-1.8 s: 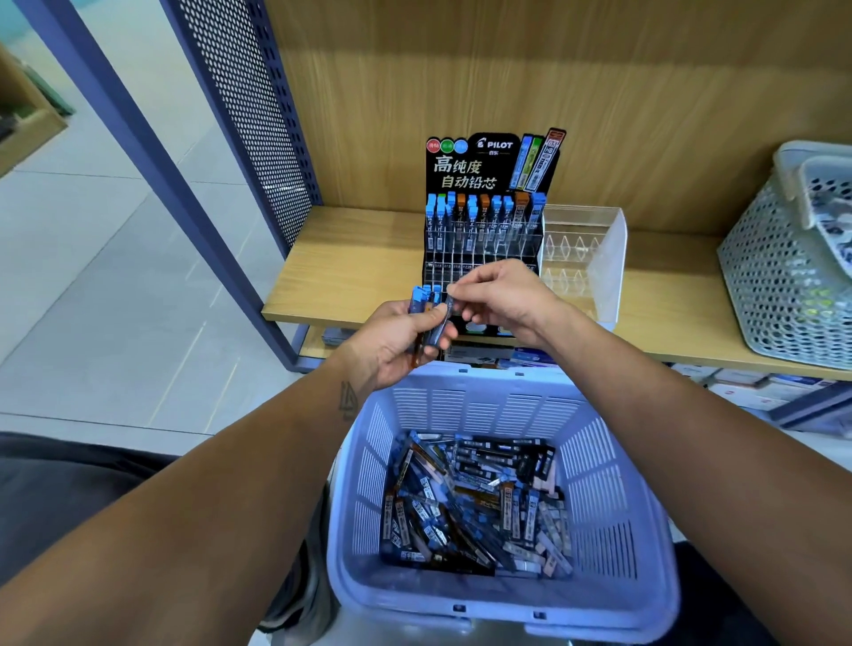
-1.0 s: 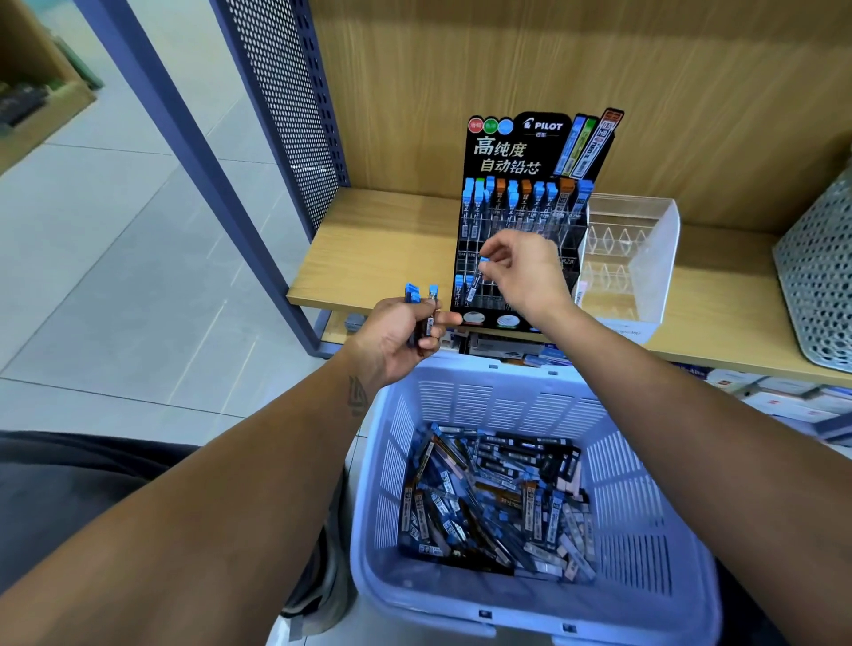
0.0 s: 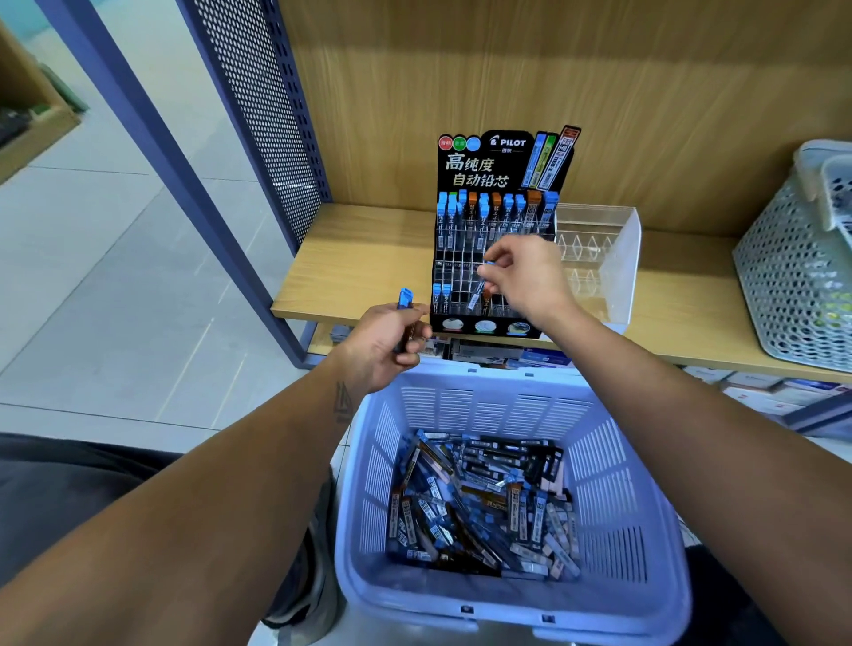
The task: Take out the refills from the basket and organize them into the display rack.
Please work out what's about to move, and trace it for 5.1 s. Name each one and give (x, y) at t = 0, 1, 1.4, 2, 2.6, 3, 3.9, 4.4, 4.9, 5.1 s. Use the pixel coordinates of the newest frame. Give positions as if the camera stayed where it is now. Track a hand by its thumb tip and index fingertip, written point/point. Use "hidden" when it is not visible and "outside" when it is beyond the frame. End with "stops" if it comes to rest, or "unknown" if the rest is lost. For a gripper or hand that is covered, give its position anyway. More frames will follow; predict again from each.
bunch of lead refill cases: (403, 317) (431, 300) (436, 284) (441, 267) (445, 272) (455, 277) hidden hidden hidden hidden
slim orange-capped refill case: hidden (449, 308) (510, 282) (498, 232) (489, 260) stops
wide blue refill case: hidden hidden hidden hidden hidden hidden (409, 296) (444, 281) (538, 278) (544, 291)
left hand: (420, 315)/(428, 318) (450, 304)/(454, 305) (452, 294)/(455, 302) (444, 264)/(450, 269) (451, 275)/(458, 276) (467, 285)/(470, 286) (411, 298)/(416, 297) (445, 291)/(450, 283) (530, 320)/(527, 312) (519, 365)/(520, 362)
right hand: (487, 268)/(488, 264) (450, 290)/(448, 291) (524, 262)/(527, 255) (510, 215)/(508, 207) (506, 240)/(500, 231) (475, 267)/(476, 266) (457, 267)/(455, 258) (464, 245)/(462, 257) (564, 268)/(564, 255) (561, 275)/(559, 263)

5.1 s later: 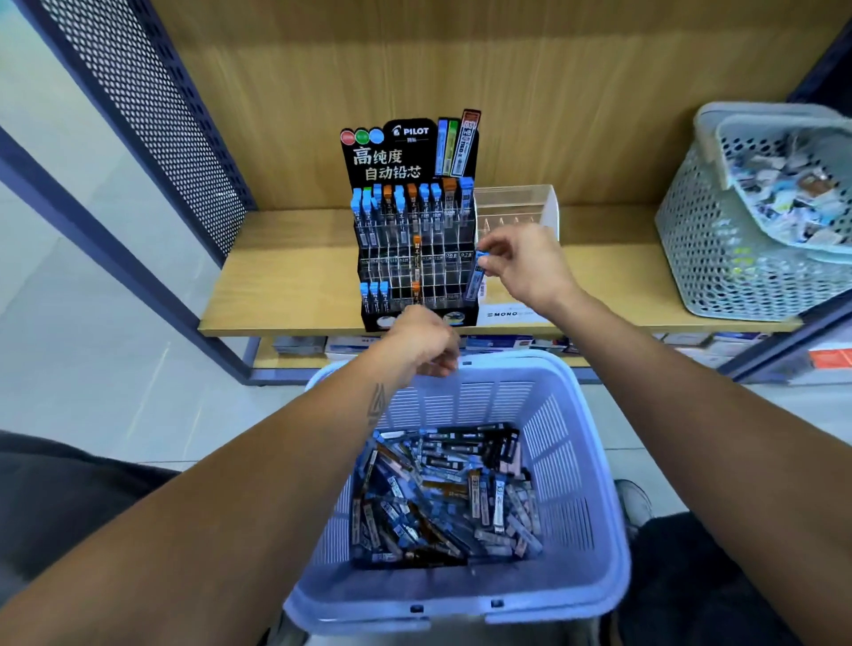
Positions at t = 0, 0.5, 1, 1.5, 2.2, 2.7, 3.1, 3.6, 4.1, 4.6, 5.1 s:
left hand: (452, 355)/(453, 352) (416, 416)/(414, 415) (423, 507)/(387, 437) (435, 512)/(412, 459) (425, 501)/(428, 441) (430, 493)/(422, 464) (434, 503)/(447, 445) (440, 524)/(435, 455) (437, 531)/(439, 481) (448, 508)/(454, 464) (443, 497)/(438, 490)
right hand: (482, 259)/(479, 248) (481, 271)/(480, 283) (451, 501)/(469, 433) (453, 500)/(465, 439) (459, 487)/(467, 438) (461, 482)/(465, 436) (470, 476)/(485, 436) (470, 473)/(486, 435) (474, 475)/(485, 437) (486, 466)/(493, 437) (478, 462)/(492, 433)

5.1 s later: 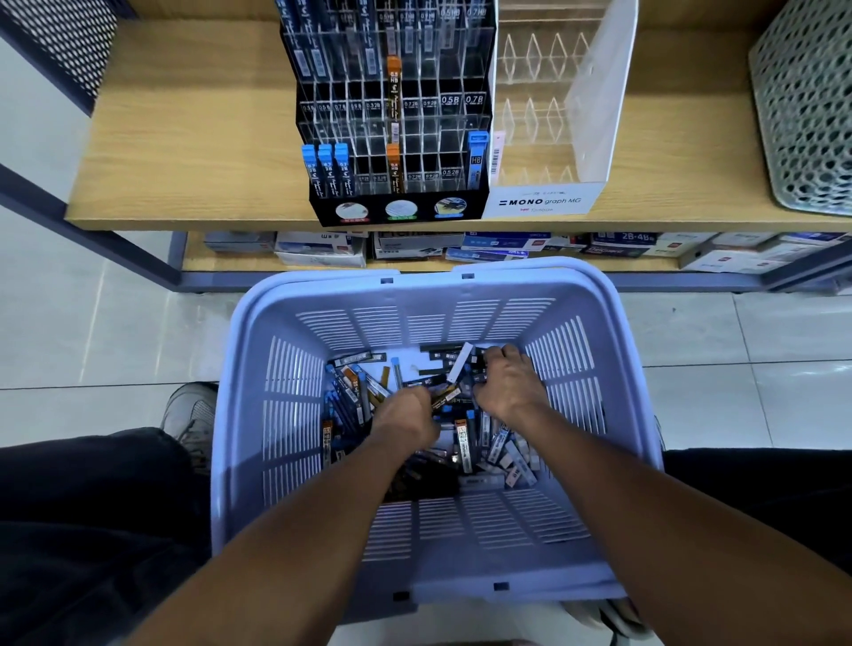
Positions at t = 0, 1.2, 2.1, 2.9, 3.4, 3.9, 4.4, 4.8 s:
bunch of assorted refill cases: (437, 397) (389, 372) (386, 252) (360, 207) (375, 179) (363, 184) (409, 143) (381, 149)
wide orange-capped refill case: hidden hidden (516, 300) (433, 215) (467, 106) (459, 164) stops
black refill case: hidden hidden hidden hidden hidden hidden (534, 186) (483, 150)
slim blue-capped refill case: hidden hidden hidden hidden hidden hidden (526, 208) (535, 226)
left hand: (429, 425)/(424, 417) (404, 411)/(393, 409) (467, 313)/(449, 316) (407, 239)/(381, 241) (428, 165)/(412, 188) (428, 174)/(405, 207) (498, 177)/(476, 183) (446, 199)/(421, 196)
right hand: (471, 385)/(488, 351) (476, 376)/(460, 363) (521, 164)/(500, 133) (471, 172)/(469, 170) (480, 79)/(477, 68) (483, 124)/(472, 104) (514, 81)/(497, 50) (520, 92)/(482, 96)

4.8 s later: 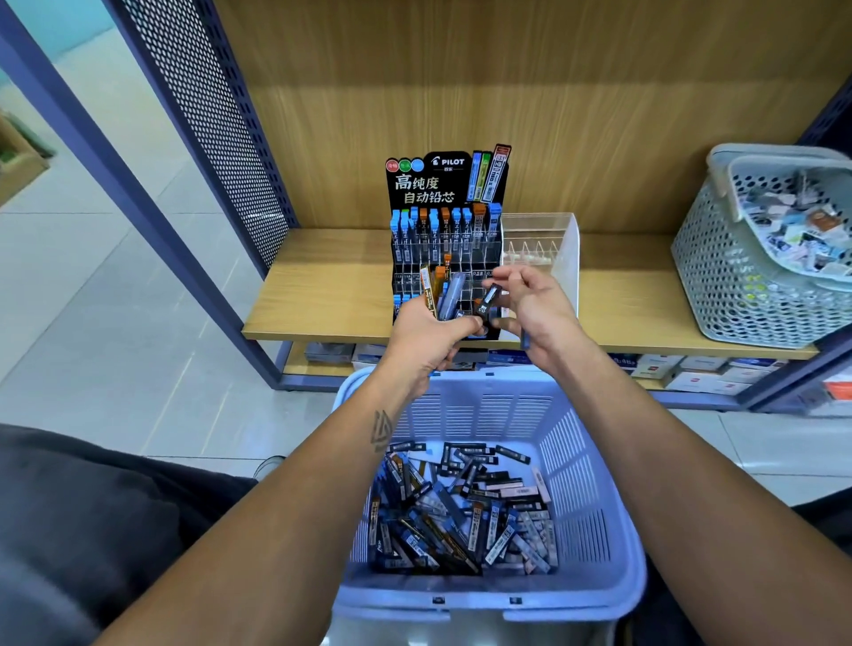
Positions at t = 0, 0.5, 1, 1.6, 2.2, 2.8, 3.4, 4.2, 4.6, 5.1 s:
bunch of assorted refill cases: (442, 298) (451, 306) (456, 291) (450, 304) (456, 311) (456, 311) (449, 318) (385, 320) (371, 318) (372, 314)
black refill case: (489, 300) (545, 290) (503, 310) (542, 297) (523, 304) stops
slim blue-capped refill case: (524, 338) hidden hidden hidden hidden hidden (499, 341) (466, 313) (428, 290) (421, 302)
left hand: (474, 322)/(461, 322) (484, 322)/(468, 328) (487, 311)/(469, 310) (484, 320)/(458, 320) (486, 330)/(472, 340) (487, 328)/(471, 336) (493, 334)/(466, 342) (431, 332)/(406, 341) (411, 320)/(393, 335) (396, 303)/(400, 323)
right hand: (511, 275)/(492, 276) (553, 276)/(556, 280) (518, 317)/(520, 313) (542, 297)/(542, 284) (523, 303)/(522, 292) (529, 300)/(534, 297) (498, 325)/(488, 307) (478, 298)/(477, 291) (435, 277)/(435, 272) (425, 285)/(420, 283)

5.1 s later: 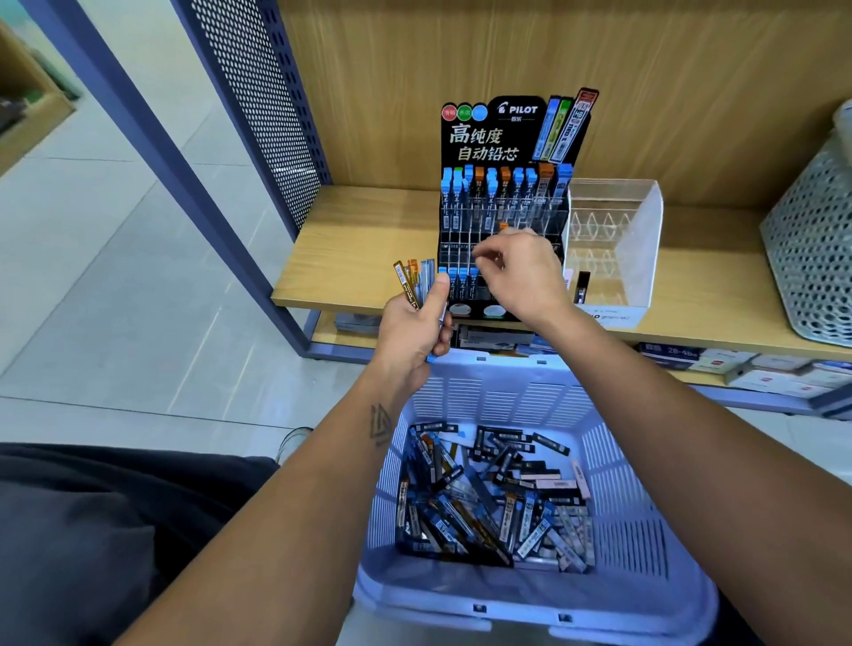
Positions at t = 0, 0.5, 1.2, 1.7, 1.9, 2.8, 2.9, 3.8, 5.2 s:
bunch of assorted refill cases: (418, 289) (438, 281) (419, 274) (412, 292) (414, 292) (427, 302) (430, 300) (436, 294) (417, 298)
slim blue-capped refill case: hidden (464, 319) (463, 341) (486, 278) (477, 283) stops
slim blue-capped refill case: hidden hidden hidden hidden hidden hidden hidden (508, 295) (486, 269)
left hand: (445, 278)/(449, 302) (464, 265)/(472, 302) (437, 262)/(448, 289) (432, 283)/(440, 301) (435, 281)/(441, 304) (450, 292)/(454, 314) (455, 291)/(457, 315) (472, 293)/(466, 304) (452, 296)/(456, 309)
right hand: (479, 258)/(472, 255) (464, 319)/(474, 295) (463, 351)/(470, 329) (514, 276)/(506, 271) (495, 271)/(490, 260) (479, 264)/(478, 262) (482, 256)/(480, 257) (534, 305)/(530, 300) (488, 260)/(488, 244)

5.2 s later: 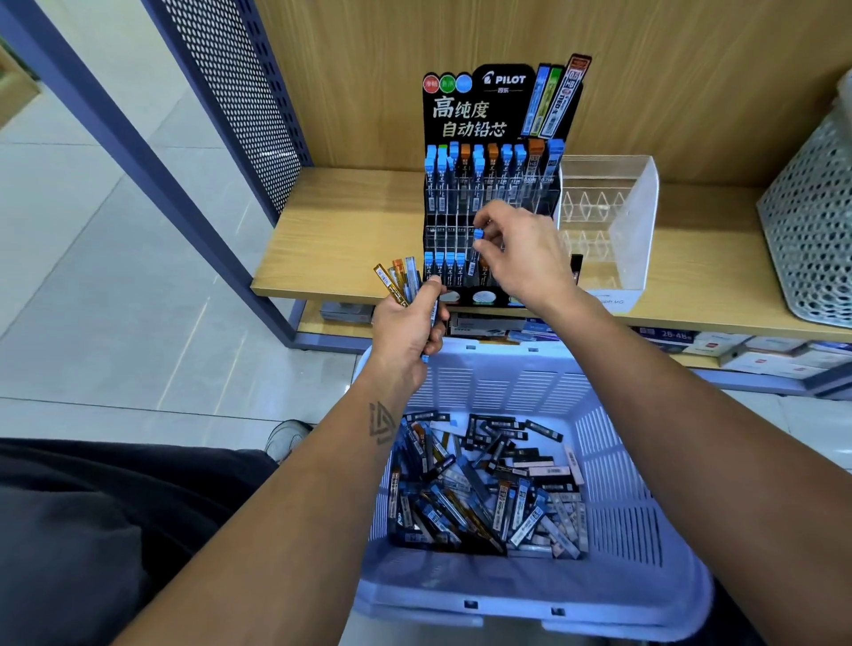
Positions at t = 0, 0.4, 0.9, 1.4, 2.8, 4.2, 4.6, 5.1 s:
bunch of assorted refill cases: (402, 285) (404, 285) (426, 280) (432, 275) (397, 278) (461, 273) (469, 273) (477, 274)
slim blue-capped refill case: hidden hidden (462, 315) (467, 322) (476, 260) hidden hidden hidden
black refill case with white label: hidden hidden hidden hidden (432, 295) (520, 279) (527, 285) (543, 282)
left hand: (438, 283)/(444, 296) (441, 281)/(447, 294) (461, 277)/(471, 298) (452, 273)/(457, 297) (427, 274)/(427, 294) (488, 289)/(492, 297) (495, 294)/(498, 290) (502, 298)/(509, 290)
right hand: (476, 243)/(476, 227) (481, 241)/(475, 231) (469, 292)/(467, 290) (475, 307)/(483, 300) (472, 246)/(479, 232) (552, 265)/(539, 257) (554, 284)/(550, 268) (561, 291)/(559, 266)

